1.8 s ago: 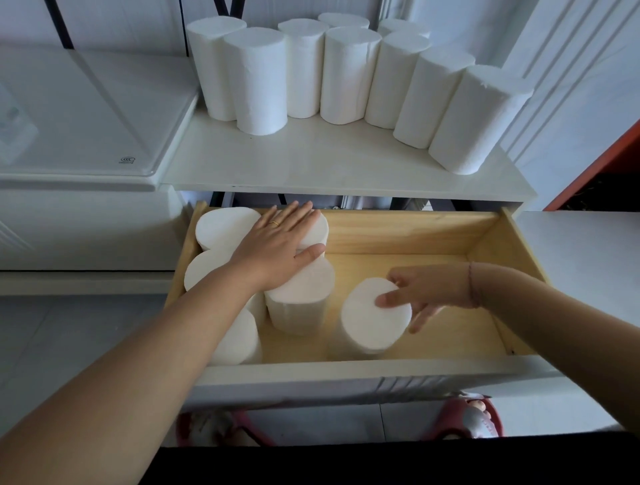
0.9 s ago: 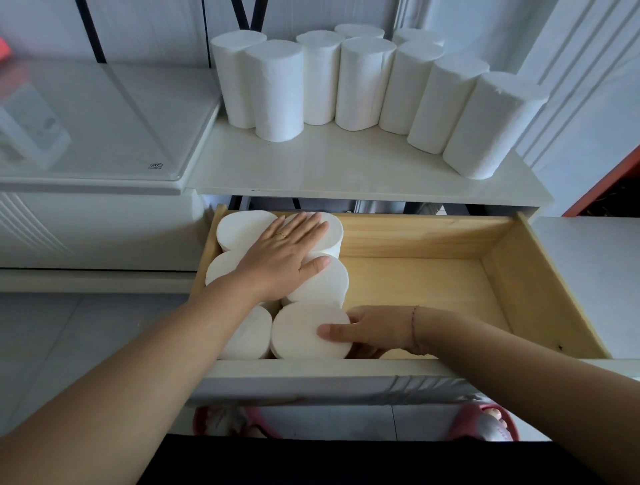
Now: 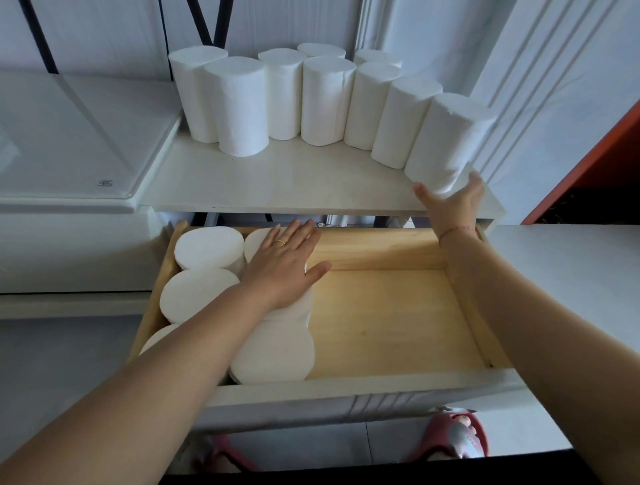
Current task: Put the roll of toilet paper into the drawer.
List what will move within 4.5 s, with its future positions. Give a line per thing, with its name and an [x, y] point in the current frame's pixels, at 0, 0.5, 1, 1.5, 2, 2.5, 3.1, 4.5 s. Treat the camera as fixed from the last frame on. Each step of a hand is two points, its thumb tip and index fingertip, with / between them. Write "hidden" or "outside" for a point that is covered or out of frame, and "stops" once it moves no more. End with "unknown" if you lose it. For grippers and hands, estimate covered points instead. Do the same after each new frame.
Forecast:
white toilet paper roll: [449, 143] [433, 148] [416, 157] [385, 224] [354, 270] [346, 275] [352, 276] [335, 264]
right hand: [416, 182]/[469, 171] [412, 169]/[449, 159] [390, 173]/[428, 142] [360, 251]/[370, 211] [342, 299]/[357, 245] [354, 301]/[362, 235] [341, 271]/[350, 231] [333, 252]/[344, 263]

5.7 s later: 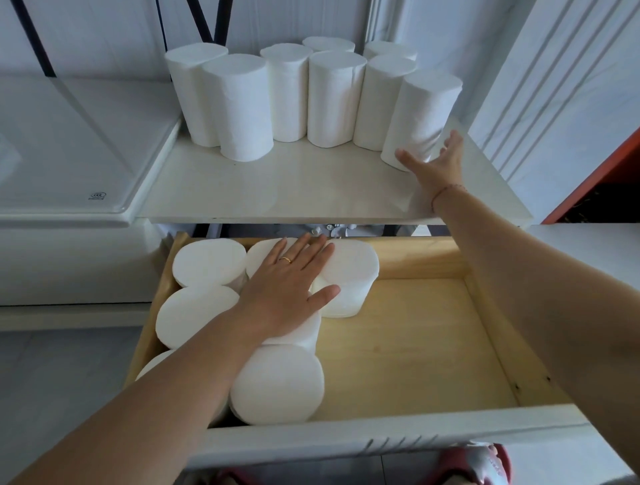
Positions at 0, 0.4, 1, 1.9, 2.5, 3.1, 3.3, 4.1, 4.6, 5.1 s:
white toilet paper roll: [420, 118] [420, 117] [427, 170] [412, 294] [416, 294] [401, 331] [373, 335] [351, 326] stops
left hand: [333, 281]/[331, 234] [337, 280]/[335, 233] [337, 279]/[337, 233] [337, 280]/[335, 234] [338, 278]/[335, 233] [337, 280]/[334, 234] [336, 278]/[333, 236] [336, 277]/[334, 234] [325, 278]/[322, 235] [287, 263]/[283, 221]
right hand: [396, 150]/[450, 133] [396, 128]/[439, 109] [398, 198]/[419, 160] [403, 327]/[406, 260] [428, 270]/[421, 253] [400, 298]/[404, 310] [383, 300]/[384, 323] [357, 290]/[358, 314] [357, 259]/[398, 274] [236, 158]/[281, 122]

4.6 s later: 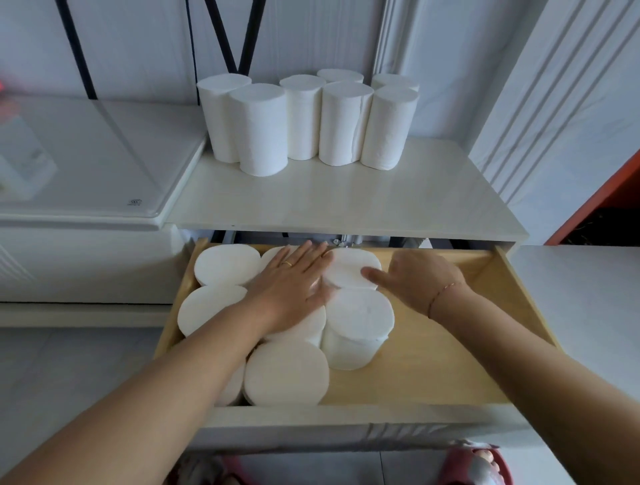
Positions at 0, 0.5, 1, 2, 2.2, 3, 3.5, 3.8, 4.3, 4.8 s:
white toilet paper roll: [260, 130] [260, 130] [260, 126] [335, 184] [377, 203] [418, 298] [420, 300] [421, 300] [436, 362] [387, 376]
left hand: [333, 283]/[331, 244] [298, 268]/[296, 230] [300, 267]/[296, 229] [328, 290]/[327, 248] [341, 302]/[339, 257] stops
right hand: [363, 266]/[400, 282] [256, 173]/[296, 143] [238, 142]/[285, 113] [313, 207]/[350, 171] [350, 231]/[384, 187] [410, 332]/[416, 267] [421, 339]/[419, 275] [429, 269]/[418, 261] [431, 344]/[427, 331] [392, 360]/[401, 389]

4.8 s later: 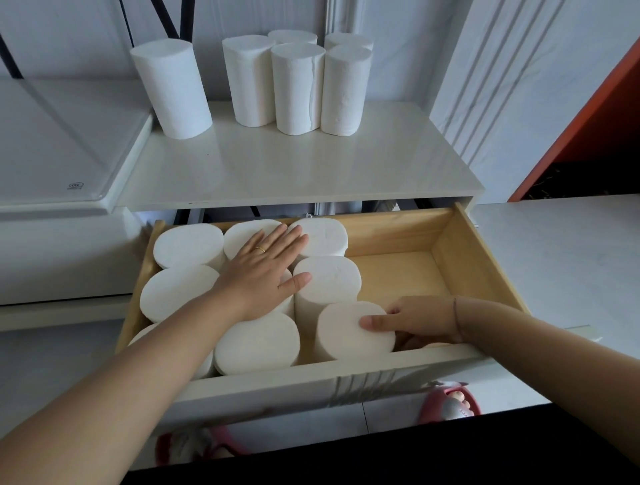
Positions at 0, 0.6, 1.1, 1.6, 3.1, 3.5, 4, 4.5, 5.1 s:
white toilet paper roll: [354, 332] [335, 330] stops
white toilet paper roll: [173, 89] [173, 89] [173, 89] [173, 89] [273, 146] [360, 172] [387, 255] [391, 263] [389, 264]
left hand: [306, 270]/[304, 226] [306, 267]/[304, 224] [251, 219]/[225, 180] [222, 209]/[197, 178] [260, 226]/[233, 186] [314, 270]/[312, 226] [322, 268]/[319, 225] [322, 268]/[319, 225] [353, 258]/[350, 219]
right hand: [357, 316]/[371, 344] [340, 284]/[364, 309] [233, 170]/[264, 136] [165, 114]/[217, 82] [251, 173]/[286, 131] [334, 202]/[369, 159] [379, 284]/[390, 226] [392, 299]/[399, 238] [388, 236]/[391, 241]

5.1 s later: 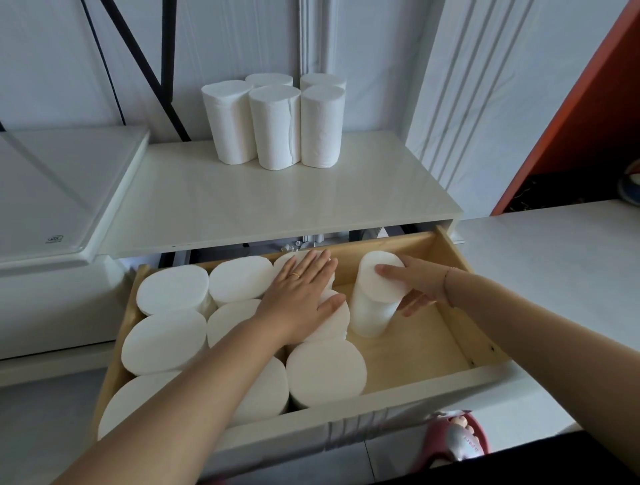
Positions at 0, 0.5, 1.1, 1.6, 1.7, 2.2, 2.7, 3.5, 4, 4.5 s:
white toilet paper roll: [377, 292] [358, 276] [358, 265] [362, 270] stops
white toilet paper roll: [322, 126] [322, 126] [322, 126] [322, 126] [322, 126] [322, 126] [322, 125] [411, 187] [427, 250] [405, 283]
left hand: [340, 290]/[334, 251] [340, 289]/[334, 249] [346, 284]/[343, 245] [346, 279]/[344, 242] [348, 274]/[346, 234] [347, 258]/[334, 216] [346, 257]/[333, 216] [345, 265]/[339, 226] [350, 282]/[347, 244] [350, 281]/[346, 243]
right hand: [373, 265]/[377, 268] [363, 260]/[366, 271] [344, 253]/[354, 262] [355, 237]/[389, 264] [356, 214]/[383, 229] [312, 156]/[349, 132] [305, 142]/[338, 118] [392, 221]/[399, 177] [417, 288]/[414, 236] [406, 312]/[409, 255]

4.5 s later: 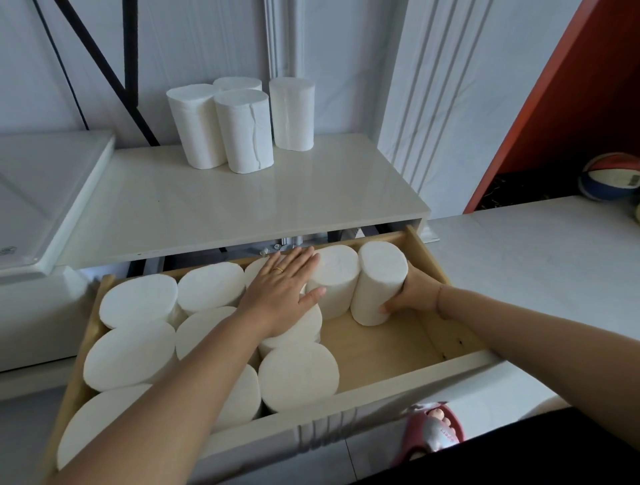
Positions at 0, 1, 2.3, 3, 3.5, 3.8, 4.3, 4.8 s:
white toilet paper roll: [378, 282] [368, 316] [349, 317] stops
white toilet paper roll: [245, 131] [245, 131] [245, 131] [245, 131] [245, 131] [243, 128] [247, 132] [309, 178]
left hand: [321, 282]/[318, 245] [321, 281]/[317, 245] [325, 288]/[322, 248] [317, 273]/[302, 230] [273, 247]/[250, 214] [277, 247]/[252, 217] stops
right hand: [379, 310]/[381, 255] [360, 282]/[378, 299] [354, 334]/[347, 283] [349, 285]/[382, 294] [248, 171]/[291, 146] [224, 149]/[274, 126] [232, 145]/[273, 121] [299, 209]/[319, 176]

